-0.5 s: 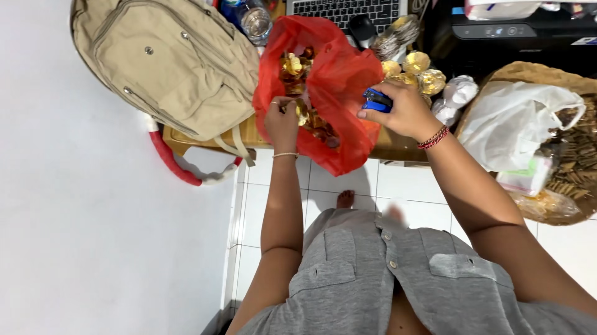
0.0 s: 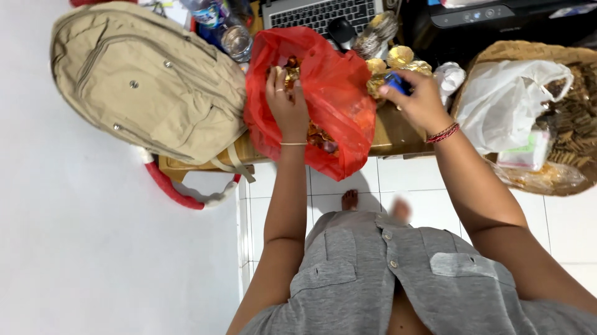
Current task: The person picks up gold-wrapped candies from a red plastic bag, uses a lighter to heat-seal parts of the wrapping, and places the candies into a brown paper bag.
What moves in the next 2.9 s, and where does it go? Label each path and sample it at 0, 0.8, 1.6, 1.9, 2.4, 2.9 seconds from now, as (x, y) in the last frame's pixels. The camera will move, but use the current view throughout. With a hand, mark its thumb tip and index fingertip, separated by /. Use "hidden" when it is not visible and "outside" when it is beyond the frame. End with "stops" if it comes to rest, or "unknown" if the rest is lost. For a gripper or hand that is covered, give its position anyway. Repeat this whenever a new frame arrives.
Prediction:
blue stapler-like tool: (398, 84) (572, 118) (484, 99) (506, 89) (572, 74) (481, 92)
gold foil cup: (419, 70) (419, 70) (419, 70) (415, 79) (436, 98) (438, 119)
small clear-wrapped candy: hidden hidden hidden hidden (536, 80) (459, 79)
left hand: (296, 82)/(285, 70) (409, 103)/(418, 93) (410, 96)/(409, 97) (417, 94)/(415, 94) (429, 89)/(428, 82) (453, 106)/(448, 103)
right hand: (380, 89)/(390, 73) (590, 89)/(571, 99) (483, 108)/(496, 95) (502, 98)/(510, 85) (537, 73)/(564, 56) (444, 95)/(465, 83)

